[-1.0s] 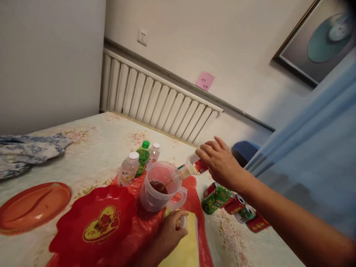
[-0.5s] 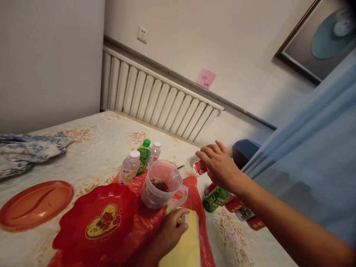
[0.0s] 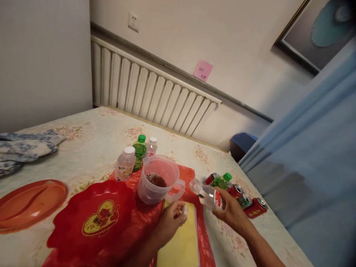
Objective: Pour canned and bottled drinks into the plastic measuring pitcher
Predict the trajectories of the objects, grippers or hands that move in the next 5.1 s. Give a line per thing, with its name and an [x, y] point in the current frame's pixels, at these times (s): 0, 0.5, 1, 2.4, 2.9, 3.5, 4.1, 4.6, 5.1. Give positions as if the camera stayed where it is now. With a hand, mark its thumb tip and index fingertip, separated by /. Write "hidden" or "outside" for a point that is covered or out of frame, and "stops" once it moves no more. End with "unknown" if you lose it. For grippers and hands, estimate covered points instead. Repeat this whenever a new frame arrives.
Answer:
clear water bottle with red label: [210, 198] [205, 224] [205, 225] [171, 155] [164, 154] [155, 151] stops
white bottle cap: [185, 211] [187, 211] [189, 213] [174, 147] [167, 146] [157, 145] stops
green tea bottle: [221, 184] [221, 184] [221, 184] [221, 184] [221, 184] [221, 184] [216, 187] [214, 194] [205, 222]
green bottle cap: [228, 177] [228, 177] [228, 177] [228, 177] [228, 177] [228, 177] [227, 176] [218, 178] [191, 216]
right hand: [216, 208]/[211, 189] [205, 235]/[205, 217] [203, 235]/[204, 218] [166, 165]/[166, 157] unknown

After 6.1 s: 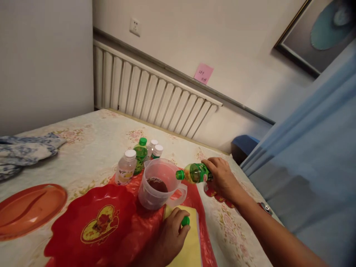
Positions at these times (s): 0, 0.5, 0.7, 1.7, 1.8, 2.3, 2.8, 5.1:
green tea bottle: [197, 174] [195, 165] [195, 163] [201, 172] [208, 183] [207, 227] [206, 231] [166, 155]
green bottle cap: [185, 221] [184, 220] [184, 221] [186, 219] [187, 218] [189, 220] [189, 219] [170, 145]
left hand: [185, 227]/[191, 219] [184, 228]/[190, 219] [184, 228]/[191, 220] [184, 227]/[188, 216] [185, 226]/[188, 215] [188, 226]/[190, 216] [189, 226]/[191, 216] [187, 235]/[192, 224]
right hand: [209, 175]/[201, 163] [206, 160]/[195, 154] [202, 157]/[193, 153] [211, 173]/[202, 163] [216, 189]/[209, 175] [214, 236]/[208, 219] [212, 243]/[204, 225] [182, 180]/[186, 172]

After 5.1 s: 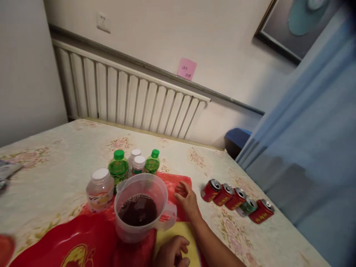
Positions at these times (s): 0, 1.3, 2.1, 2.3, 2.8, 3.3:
red can with black rim: [211, 190] [210, 199] [196, 182] [186, 177] [173, 180] [170, 180]
right hand: [174, 192]/[178, 181] [210, 202]/[214, 190] [195, 191]/[195, 174] [189, 186]/[185, 168] [181, 177]/[169, 167] [179, 175]/[163, 170]

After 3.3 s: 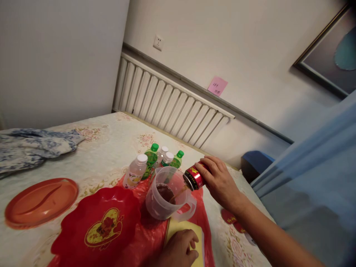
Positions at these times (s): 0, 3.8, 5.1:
red can with black rim: [196, 177] [184, 170] [184, 170]
red can with yellow lettering: [228, 216] [220, 203] [192, 177]
right hand: [205, 174]/[194, 165] [215, 206]/[220, 201] [201, 174]/[192, 164]

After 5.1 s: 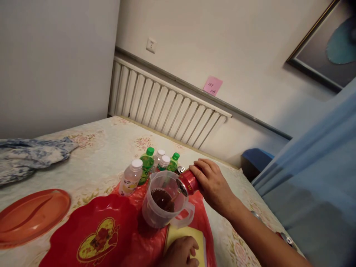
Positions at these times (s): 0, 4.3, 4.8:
red can with yellow lettering: [189, 182] [176, 182] [176, 182]
red can with yellow lettering: hidden [251, 218] [231, 212]
right hand: [198, 178]/[188, 167] [255, 225]/[248, 204] [232, 217]/[232, 200]

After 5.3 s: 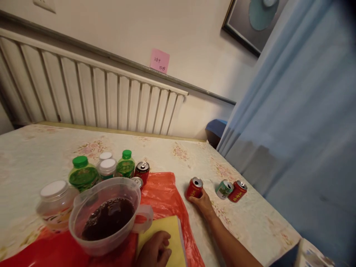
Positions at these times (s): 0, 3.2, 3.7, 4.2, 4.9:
red can with yellow lettering: [194, 189] [154, 176] stops
green can: [225, 189] [225, 189] [225, 189] [223, 191] [200, 196]
right hand: [190, 196]/[193, 188] [150, 183]/[153, 173] [188, 193]/[188, 177] [229, 192]/[220, 184] [199, 198]/[201, 181]

